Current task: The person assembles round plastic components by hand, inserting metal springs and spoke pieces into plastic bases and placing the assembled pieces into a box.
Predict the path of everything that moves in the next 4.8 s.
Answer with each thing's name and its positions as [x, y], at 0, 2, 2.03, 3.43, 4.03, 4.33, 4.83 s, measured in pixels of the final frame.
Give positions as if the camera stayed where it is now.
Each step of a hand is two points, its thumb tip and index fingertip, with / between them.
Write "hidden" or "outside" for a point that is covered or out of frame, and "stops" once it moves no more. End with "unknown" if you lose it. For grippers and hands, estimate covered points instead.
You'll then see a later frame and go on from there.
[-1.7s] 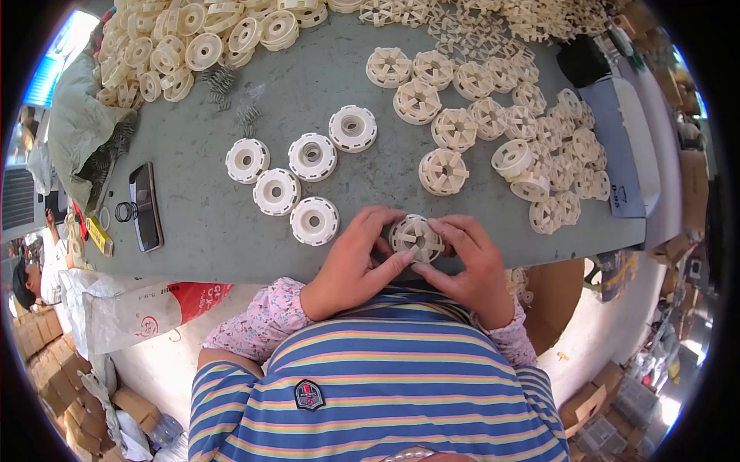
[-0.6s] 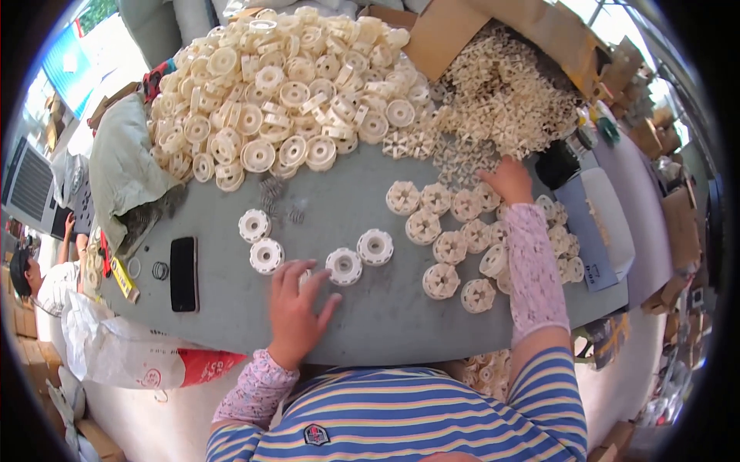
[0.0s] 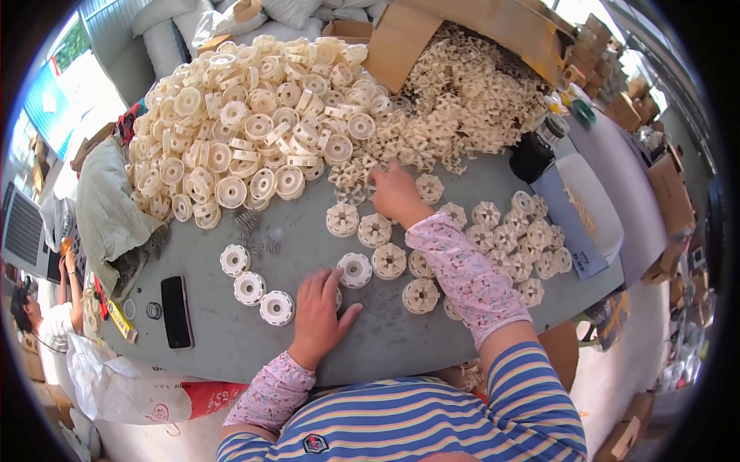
white round plastic base: [332, 298] [348, 338] [347, 339] [349, 332] stops
bunch of cream spoke pieces: hidden [425, 334] [443, 314] hidden hidden hidden hidden
stack of assembled plastic wheels: hidden hidden hidden [521, 295] [504, 272] [543, 334] hidden
stack of assembled plastic wheels: hidden hidden hidden [455, 295] [445, 293] [444, 314] [473, 364]
left hand: [356, 307]/[339, 271] [355, 362]/[344, 326] [355, 362]/[344, 326] [446, 313]/[454, 294] [448, 309]/[445, 294] [444, 328]/[444, 313] [462, 378]/[479, 362]
right hand: [377, 198]/[372, 183] [430, 351]/[427, 316] [454, 329]/[456, 295] [498, 306]/[528, 286] [486, 285]/[516, 264] [527, 338]/[549, 331] [488, 377]/[489, 368]

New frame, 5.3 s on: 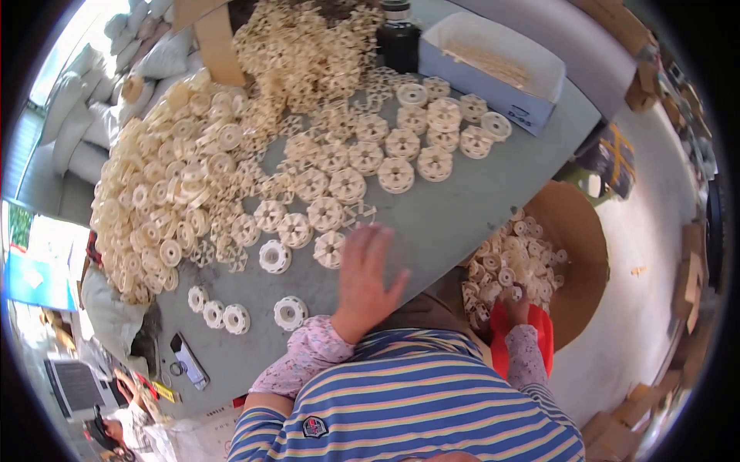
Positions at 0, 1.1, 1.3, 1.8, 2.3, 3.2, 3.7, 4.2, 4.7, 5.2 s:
assembled cream plastic wheel: [331, 249] [401, 271] [402, 272] hidden hidden hidden hidden hidden hidden hidden
stack of assembled plastic wheels: hidden [472, 147] [479, 155] [473, 176] [507, 143] [520, 180] [517, 274] hidden hidden hidden
assembled cream plastic wheel: [395, 174] [395, 174] [395, 174] [403, 175] [412, 192] [433, 221] [452, 237] hidden hidden hidden
stack of assembled plastic wheels: hidden hidden hidden hidden hidden hidden hidden hidden [442, 129] [458, 176]
left hand: [410, 277]/[397, 232] [409, 291]/[402, 252] [408, 292]/[402, 253] [412, 191]/[400, 153] [418, 208]/[408, 172] [442, 238]/[439, 203] [455, 251]/[460, 215] [453, 271]/[464, 229] [432, 166]/[417, 124] [429, 241]/[426, 200]
right hand: [504, 296]/[514, 283] [466, 162]/[474, 128] [474, 172]/[485, 140] [481, 189]/[487, 164] [500, 160]/[515, 136] [504, 191]/[530, 169] [507, 275]/[517, 275] [504, 301]/[516, 287] [461, 117]/[468, 102] [447, 205]/[453, 169]

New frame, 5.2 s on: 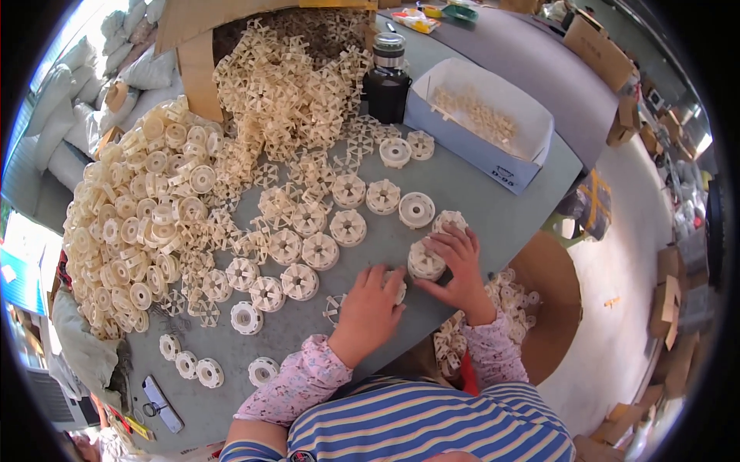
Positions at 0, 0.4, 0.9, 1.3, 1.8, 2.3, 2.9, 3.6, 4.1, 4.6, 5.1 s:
assembled cream plastic wheel: [394, 289] [445, 256] [425, 276] [431, 277] hidden hidden hidden hidden hidden hidden hidden
stack of assembled plastic wheels: [435, 248] [447, 214] [441, 182] hidden hidden hidden hidden hidden hidden hidden hidden
stack of assembled plastic wheels: hidden hidden hidden hidden hidden hidden hidden hidden [336, 209] [346, 198] [396, 172]
assembled cream plastic wheel: hidden hidden hidden hidden hidden hidden hidden hidden [322, 248] [326, 246] [370, 281]
left hand: [401, 308]/[400, 268] [437, 277]/[433, 240] [430, 297]/[421, 261] [435, 297]/[426, 261] [467, 355]/[491, 317] [458, 352]/[475, 315] [411, 278]/[404, 261] unknown
right hand: [421, 272]/[429, 236] [449, 228]/[458, 196] [438, 194]/[446, 161] [491, 220]/[505, 192] [506, 236]/[518, 212] [495, 243]/[503, 222] [421, 202]/[427, 177] [380, 184]/[389, 160] [371, 254]/[366, 222] [350, 215]/[349, 177] [387, 198]/[395, 154]

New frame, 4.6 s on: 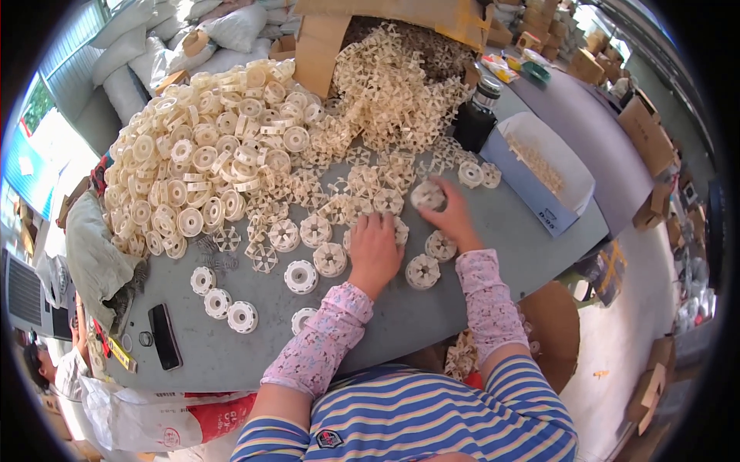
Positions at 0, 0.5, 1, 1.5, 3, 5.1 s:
stack of assembled plastic wheels: [428, 196] [471, 189] [463, 169] [468, 204] [462, 265] hidden
assembled cream plastic wheel: [395, 232] [425, 273] [439, 266] [437, 275] [420, 297] hidden
left hand: [397, 247]/[389, 220] [426, 291]/[421, 254] [439, 289]/[435, 252] [438, 295]/[438, 258] [421, 314]/[434, 279] [404, 234]/[405, 216]
right hand: [424, 212]/[431, 181] [455, 209]/[472, 174] [460, 178]/[468, 147] [455, 219]/[481, 182] [464, 275]/[465, 244] [474, 178]/[484, 164]

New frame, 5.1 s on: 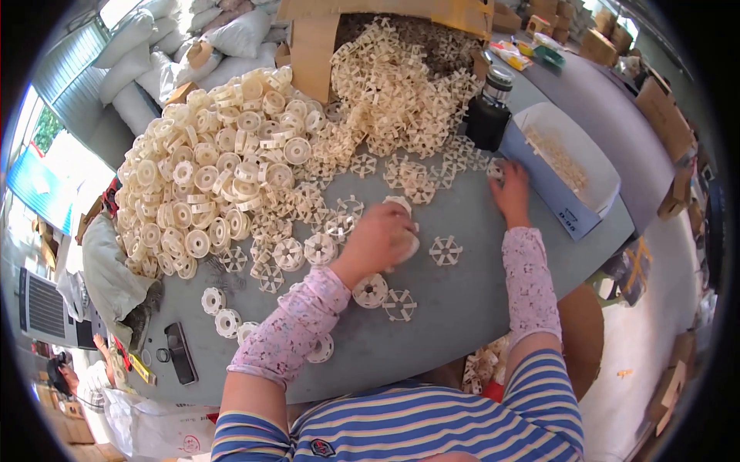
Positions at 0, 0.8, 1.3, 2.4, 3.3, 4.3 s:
assembled cream plastic wheel: [497, 171] [404, 191] [400, 200] [425, 212] hidden hidden
stack of assembled plastic wheels: [400, 225] [387, 241] [371, 251] [362, 288] [367, 268] [495, 383]
left hand: [412, 247]/[412, 227] [386, 245]/[388, 229] [299, 189]/[298, 188] [357, 300]/[363, 264] [359, 285]/[374, 249] [487, 399]/[526, 352]
right hand: [488, 177]/[498, 162] [395, 202]/[402, 171] [394, 218]/[394, 180] [430, 216]/[415, 191] [519, 370]/[527, 376] [498, 380]/[485, 350]

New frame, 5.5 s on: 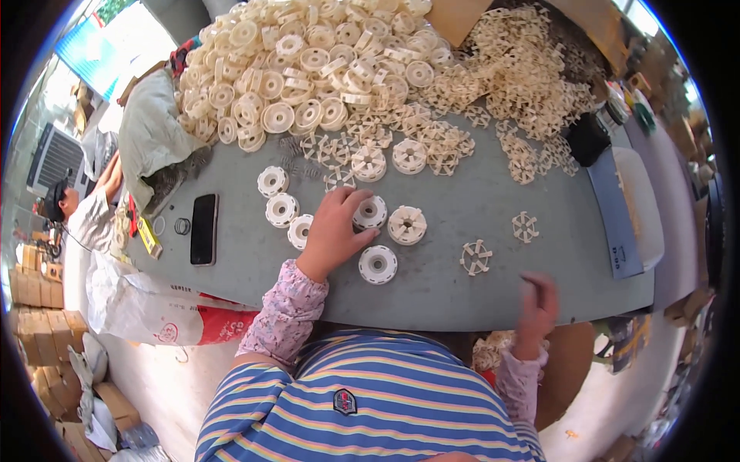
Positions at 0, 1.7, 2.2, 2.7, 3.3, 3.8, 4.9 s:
cream plastic spoke piece: [475, 256] [447, 218] [429, 213] [429, 212] [574, 252] [580, 247] hidden
cream plastic spoke piece: [525, 226] [525, 226] [525, 226] [525, 226] [525, 226] [498, 225] [470, 256]
left hand: [371, 234]/[368, 197] [333, 282]/[331, 279] [486, 275]/[487, 272] [463, 251]/[463, 249] [422, 281]/[422, 279] [389, 288]/[389, 286] [432, 208]/[431, 206]
right hand: [522, 287]/[526, 276] [452, 234]/[449, 211] [418, 227]/[419, 208] [427, 215]/[417, 209] [575, 252]/[579, 247] [488, 247]/[501, 227] [440, 274]/[456, 236]

